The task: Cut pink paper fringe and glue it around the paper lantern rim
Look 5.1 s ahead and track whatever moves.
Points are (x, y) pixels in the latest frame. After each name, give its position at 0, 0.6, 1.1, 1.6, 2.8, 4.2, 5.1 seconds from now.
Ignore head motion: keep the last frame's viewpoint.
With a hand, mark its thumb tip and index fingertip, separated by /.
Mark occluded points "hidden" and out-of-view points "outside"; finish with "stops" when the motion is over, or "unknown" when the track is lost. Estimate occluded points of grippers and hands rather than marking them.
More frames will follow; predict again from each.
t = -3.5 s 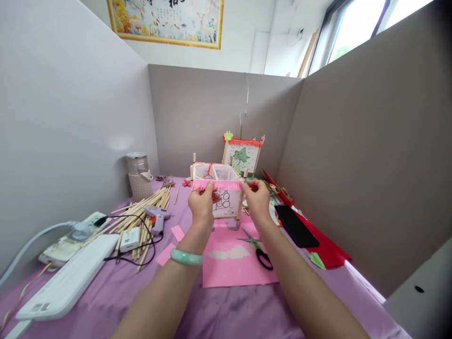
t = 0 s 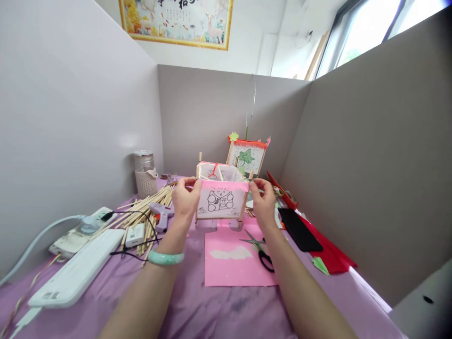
pink paper fringe strip: (223, 186) (222, 186) (222, 185) (223, 186) (223, 186) (235, 185) (235, 186)
lavender hot glue gun: (161, 216) (161, 216) (161, 216) hidden (150, 205) (273, 192) (259, 188)
left hand: (200, 181)/(196, 181) (199, 180)/(196, 181) (199, 181)/(196, 181) (174, 186)/(177, 189) (114, 203)/(129, 211) (231, 182)/(232, 180) (229, 183)/(232, 184)
right hand: (254, 183)/(255, 181) (246, 182)/(248, 182) (246, 182)/(248, 182) (257, 191)/(258, 186) (157, 216)/(161, 206) (261, 198)/(257, 197) (250, 192)/(248, 199)

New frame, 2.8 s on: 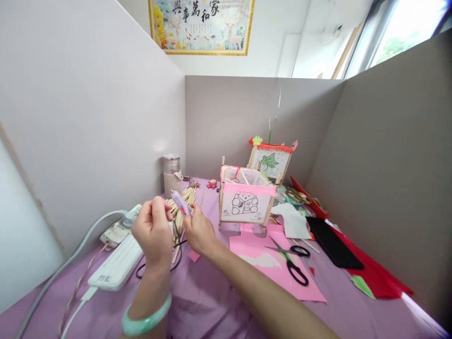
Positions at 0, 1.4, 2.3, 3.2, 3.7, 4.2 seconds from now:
pink paper fringe strip: (249, 189) (262, 189) stops
lavender hot glue gun: (182, 204) (309, 198) (292, 193) (286, 191) (293, 190) (292, 191)
left hand: (159, 201)/(170, 208) (260, 185)/(260, 183) (256, 187)/(259, 187) stops
right hand: (188, 215)/(190, 206) (296, 204)/(289, 202) (282, 197)/(278, 204) (277, 198)/(282, 213) (283, 198)/(287, 212) (284, 199)/(287, 215)

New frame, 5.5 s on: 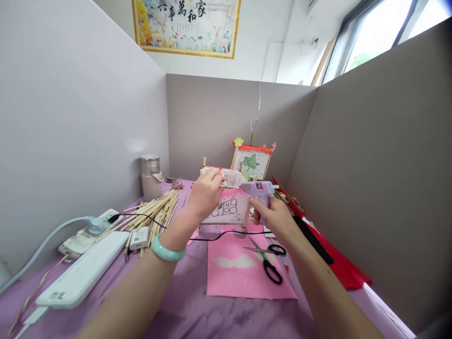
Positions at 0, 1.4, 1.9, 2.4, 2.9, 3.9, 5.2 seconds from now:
pink paper fringe strip: (226, 192) (224, 192) (224, 192) (225, 192) (225, 190) (221, 190) (212, 193)
lavender hot glue gun: (259, 191) (243, 192) (243, 193) (248, 194) (247, 196) (240, 193) (218, 185)
left hand: (222, 184)/(225, 184) (218, 190)/(218, 192) (217, 189)/(217, 192) (218, 187)/(217, 190) (217, 186)/(216, 188) (208, 186)/(198, 182) (204, 187)/(201, 189)
right hand: (252, 198)/(256, 215) (236, 201)/(240, 215) (237, 201)/(240, 215) (241, 202)/(244, 220) (238, 204)/(241, 223) (233, 201)/(237, 219) (216, 196)/(221, 207)

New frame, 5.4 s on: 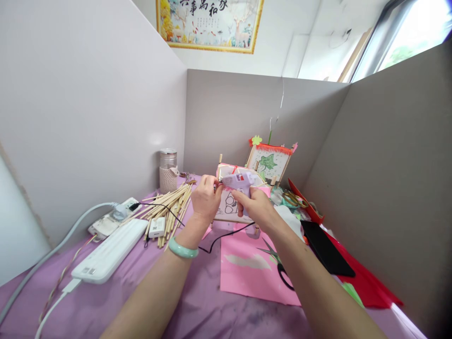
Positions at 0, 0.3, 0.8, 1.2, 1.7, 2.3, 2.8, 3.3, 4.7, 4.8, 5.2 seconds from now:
pink paper fringe strip: (229, 190) (228, 190) (232, 189) (244, 189) (244, 189) (244, 186) (244, 186) (245, 189) (229, 186) stops
lavender hot glue gun: (239, 182) (239, 182) (247, 184) (255, 227) (239, 248) (241, 254) stops
left hand: (222, 183)/(218, 186) (222, 184)/(218, 186) (223, 184)/(218, 187) (221, 184)/(218, 185) (219, 182)/(214, 180) (220, 182)/(214, 179) (220, 182)/(214, 179) (220, 181)/(220, 182) (264, 187)/(265, 191) stops
right hand: (235, 193)/(238, 204) (235, 192)/(238, 204) (241, 194)/(245, 208) (249, 231)/(248, 242) (239, 251)/(251, 268) (231, 202)/(226, 186) (229, 196)/(222, 181) (273, 202)/(272, 194) (271, 193)/(266, 192) stops

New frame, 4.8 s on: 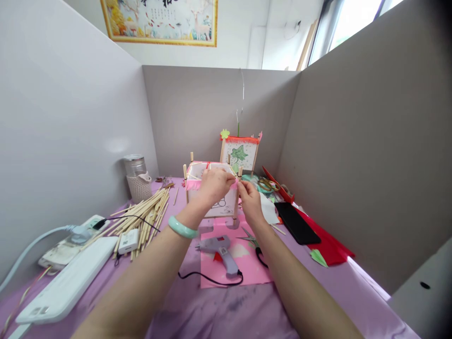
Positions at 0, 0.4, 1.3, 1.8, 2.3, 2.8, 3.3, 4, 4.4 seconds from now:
pink paper fringe strip: (199, 185) (198, 184) (199, 185) (212, 184) stops
left hand: (233, 179)/(235, 184) (234, 179)/(236, 185) (236, 179)/(235, 183) (184, 176)/(184, 173) (190, 185)/(185, 183) (190, 185)/(185, 183) (194, 186)/(190, 181) (206, 181)/(208, 181) (206, 181)/(208, 182)
right hand: (239, 182)/(236, 184) (239, 181)/(236, 185) (238, 182)/(236, 184) (235, 189)/(234, 183) (221, 196)/(221, 185) (214, 197)/(214, 183) (217, 190)/(215, 180) (223, 188)/(218, 177) (217, 186)/(214, 178)

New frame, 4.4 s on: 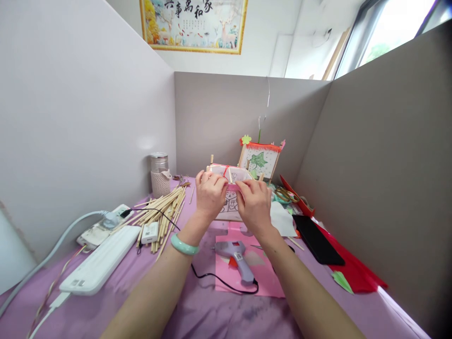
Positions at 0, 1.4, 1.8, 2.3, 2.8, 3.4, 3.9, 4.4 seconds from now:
left hand: (229, 184)/(230, 185) (227, 182)/(229, 182) (226, 182)/(228, 184) (226, 182)/(228, 184) (208, 181)/(212, 179) (204, 188)/(204, 185) (194, 188)/(198, 189) (200, 197)/(205, 200)
right hand: (239, 190)/(236, 182) (235, 182)/(237, 185) (238, 181)/(237, 187) (252, 182)/(248, 184) (254, 201)/(249, 205) (259, 208)/(255, 216) (267, 207)/(261, 212) (257, 215)/(253, 209)

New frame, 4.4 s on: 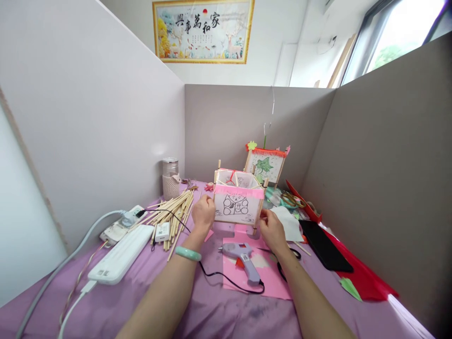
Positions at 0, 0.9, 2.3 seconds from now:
left hand: (208, 200)/(213, 203) (223, 206)/(222, 208) (206, 193)/(207, 191)
right hand: (263, 218)/(259, 212) (264, 216)/(263, 217) (247, 221)/(238, 213)

